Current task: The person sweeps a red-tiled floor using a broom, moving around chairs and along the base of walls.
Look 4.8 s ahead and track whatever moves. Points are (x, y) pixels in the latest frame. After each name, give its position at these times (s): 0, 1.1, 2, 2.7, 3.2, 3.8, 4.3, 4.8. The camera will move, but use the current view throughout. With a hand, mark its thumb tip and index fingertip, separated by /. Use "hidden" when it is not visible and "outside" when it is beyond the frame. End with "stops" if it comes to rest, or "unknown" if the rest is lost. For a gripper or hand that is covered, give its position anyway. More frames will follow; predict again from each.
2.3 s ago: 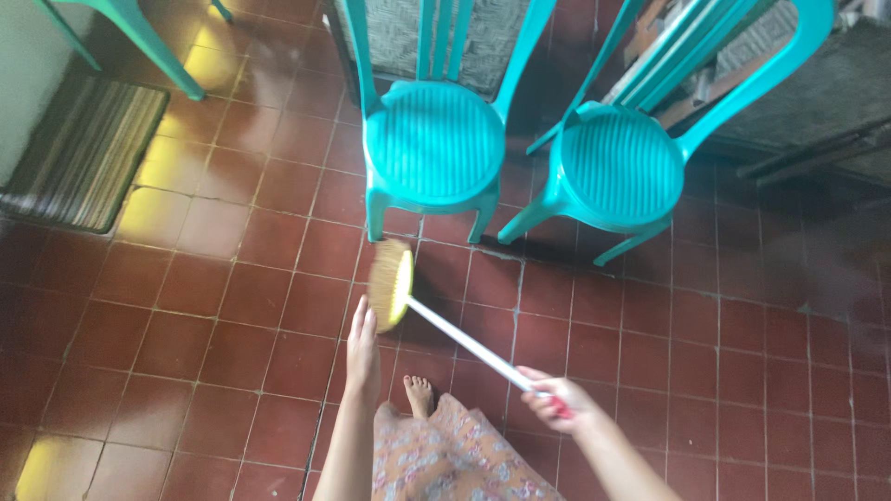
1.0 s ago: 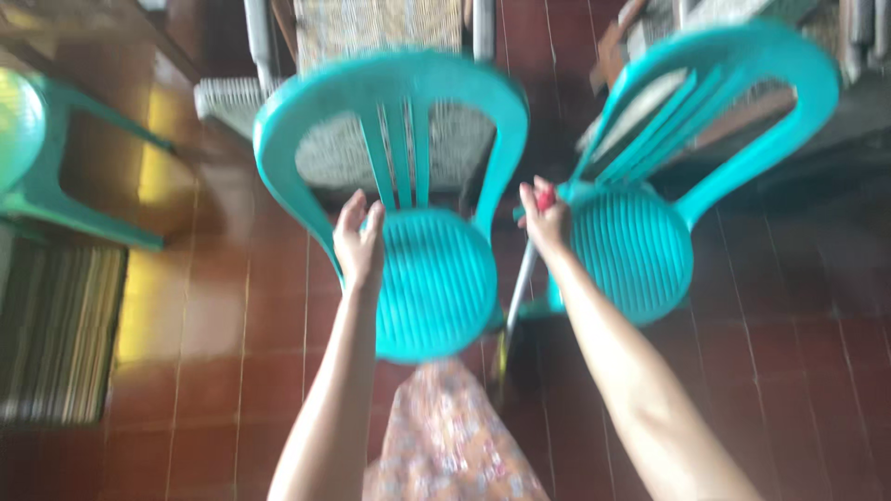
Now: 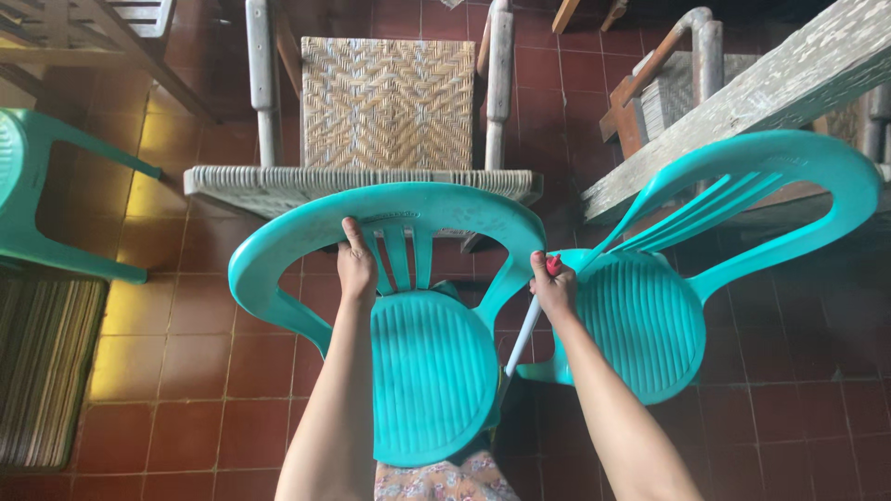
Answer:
yellow broom with white handle: (523, 338) (583, 499) outside outside (513, 431) (471, 398) (586, 423) (410, 377)
teal plastic chair: (411, 306) (407, 458) (404, 493) outside outside outside outside outside
left hand: (346, 222)/(355, 223) (335, 469)/(348, 427) outside/(316, 468) (579, 500)/(586, 497) (546, 431)/(542, 427) (503, 449)/(503, 447) (495, 467)/(477, 467) (462, 484)/(433, 469)
right hand: (535, 254)/(533, 269) (540, 440)/(541, 442) (520, 473)/(518, 460) outside outside/(617, 485) (516, 410)/(511, 410) (690, 495)/(665, 474) (485, 401)/(477, 403)

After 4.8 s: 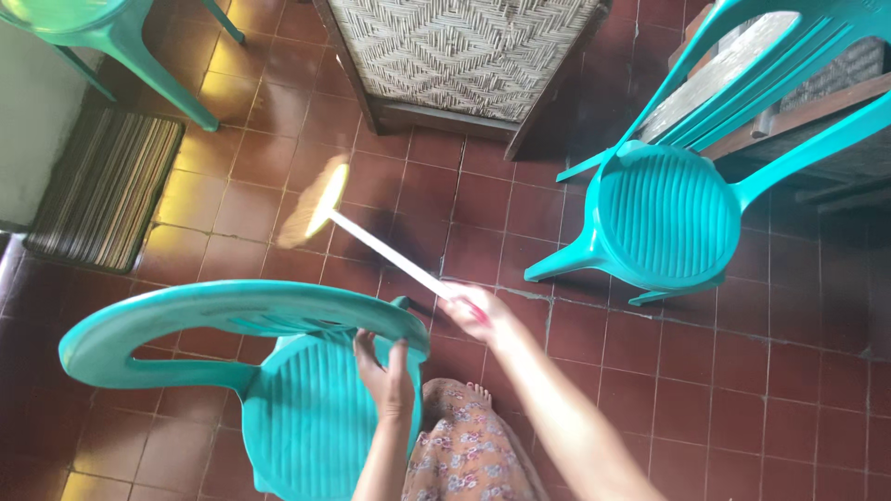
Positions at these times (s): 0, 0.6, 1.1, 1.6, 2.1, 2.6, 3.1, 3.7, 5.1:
yellow broom with white handle: (381, 249) (484, 293) (406, 230) (503, 221) (549, 277) (516, 287) (515, 270) (491, 292) (538, 378)
teal plastic chair: (313, 362) (305, 333) (326, 293) (368, 229) (417, 152) (407, 112) (393, 77) (384, 62) (426, 140)
left hand: (401, 341)/(378, 323) (373, 287)/(342, 275) (415, 250)/(379, 243) (447, 183)/(410, 184) (483, 86)/(443, 95) (496, 39)/(459, 64) outside/(453, 17) (476, 15)/(449, 21) (419, 284)/(423, 275)
right hand: (451, 291)/(442, 292) (527, 355)/(519, 352) (467, 292)/(454, 286) (532, 266)/(527, 273) (579, 354)/(575, 338) (537, 367)/(534, 361) (519, 365)/(516, 358) (493, 376)/(488, 379) outside/(584, 468)

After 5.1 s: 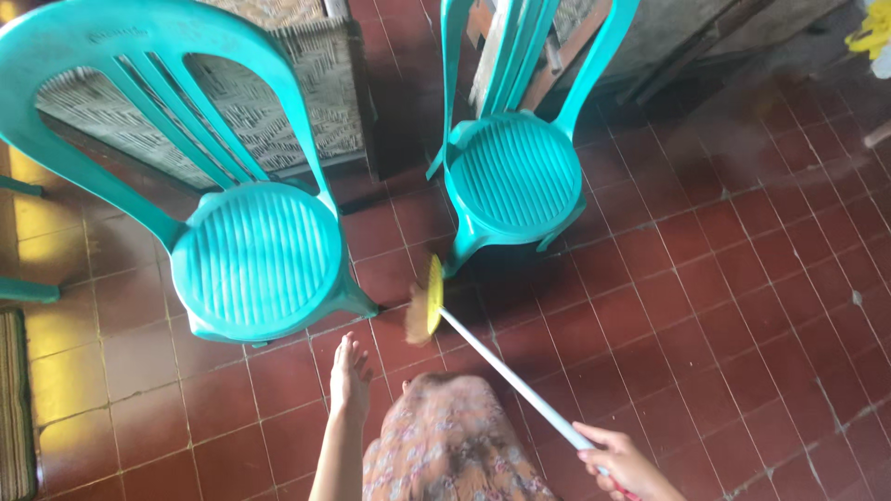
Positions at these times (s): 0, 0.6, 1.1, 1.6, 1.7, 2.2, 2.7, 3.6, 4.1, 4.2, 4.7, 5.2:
yellow broom with white handle: (497, 365) (464, 293) (490, 385) (472, 384) (465, 374) (559, 427) (437, 267) (478, 300) (511, 347) (530, 372) (460, 274) (472, 329)
left hand: (347, 341)/(350, 331) (353, 365)/(356, 354) (370, 398)/(372, 383) (380, 413)/(383, 394) (381, 414)/(383, 396) (378, 408)/(379, 391) (401, 372)/(399, 358) (421, 361)/(418, 350) (411, 374)/(410, 362) (411, 377)/(411, 365) (413, 391)/(414, 376) (412, 401)/(412, 386)
right hand: (583, 454)/(574, 419) (499, 350)/(488, 323) (551, 467)/(536, 429) (544, 476)/(531, 440) (528, 446)/(518, 425) outside/(622, 496) (477, 305)/(468, 301) (538, 359)/(527, 360) (572, 424)/(566, 396) (600, 449)/(591, 418) (514, 334)/(496, 320) (512, 393)/(507, 368)

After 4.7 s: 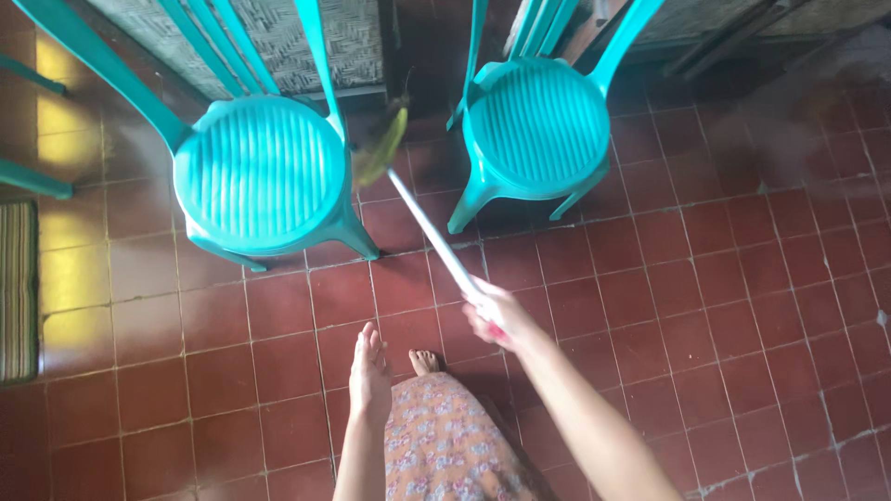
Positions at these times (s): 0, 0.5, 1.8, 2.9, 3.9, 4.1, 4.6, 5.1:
yellow broom with white handle: (426, 225) (441, 289) (338, 315) (374, 383) (454, 440) (355, 440) (500, 415) (541, 418)
left hand: (360, 339)/(369, 325) (359, 348)/(367, 335) (285, 450)/(295, 423) (257, 435)/(274, 413) (301, 443)/(316, 418) (310, 446)/(325, 419) (349, 467)/(360, 436) (375, 471)/(383, 438)
right hand: (472, 296)/(458, 279) (471, 359)/(471, 334) (365, 377)/(367, 355) (459, 462)/(450, 437) outside outside (558, 496)/(551, 472) outside

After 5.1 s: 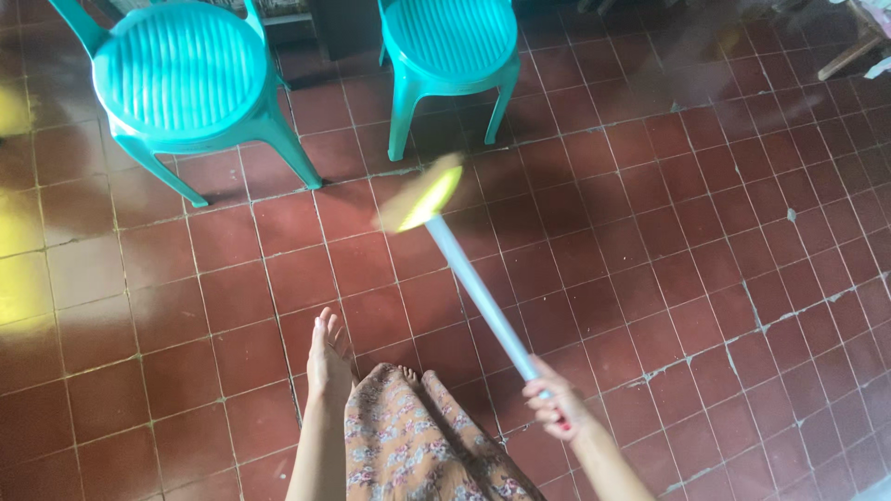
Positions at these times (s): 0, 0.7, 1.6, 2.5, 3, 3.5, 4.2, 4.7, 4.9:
yellow broom with white handle: (473, 285) (499, 305) (383, 389) (510, 333) (473, 407) (609, 357) outside (622, 443) (635, 452)
left hand: (318, 323)/(328, 310) (319, 337)/(327, 322) (346, 341)/(350, 326) (376, 369)/(375, 352) (369, 395)/(368, 374) (360, 445)/(359, 417) (378, 486)/(373, 454) outside outside
right hand: (536, 388)/(532, 358) (557, 362)/(553, 348) (452, 438)/(434, 415) (585, 437)/(569, 402) (550, 450)/(535, 434) (630, 429)/(626, 410) outside outside/(654, 493) outside

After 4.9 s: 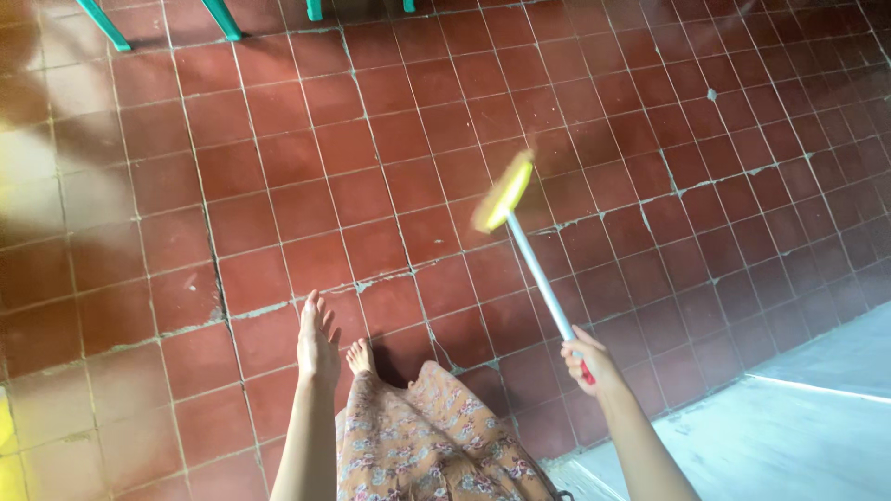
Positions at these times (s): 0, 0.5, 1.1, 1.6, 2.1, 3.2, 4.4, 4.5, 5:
yellow broom with white handle: (536, 270) (392, 378) (570, 333) (431, 394) (524, 407) (427, 451) (519, 431) (538, 427) (646, 389)
left hand: (308, 304)/(313, 290) (324, 345)/(328, 328) (322, 388)/(325, 366) (329, 403)/(333, 380) (337, 410)/(341, 387) (335, 434)/(337, 408) (363, 424)/(362, 398) (366, 423)/(364, 397) (398, 414)/(396, 390)
right hand: (566, 345)/(565, 324) (463, 407)/(449, 388) (598, 403)/(600, 379) (523, 480)/(506, 447) (601, 483)/(594, 457) (509, 482)/(491, 463) (611, 490)/(597, 463) (632, 492)/(619, 465) (674, 471)/(681, 444)

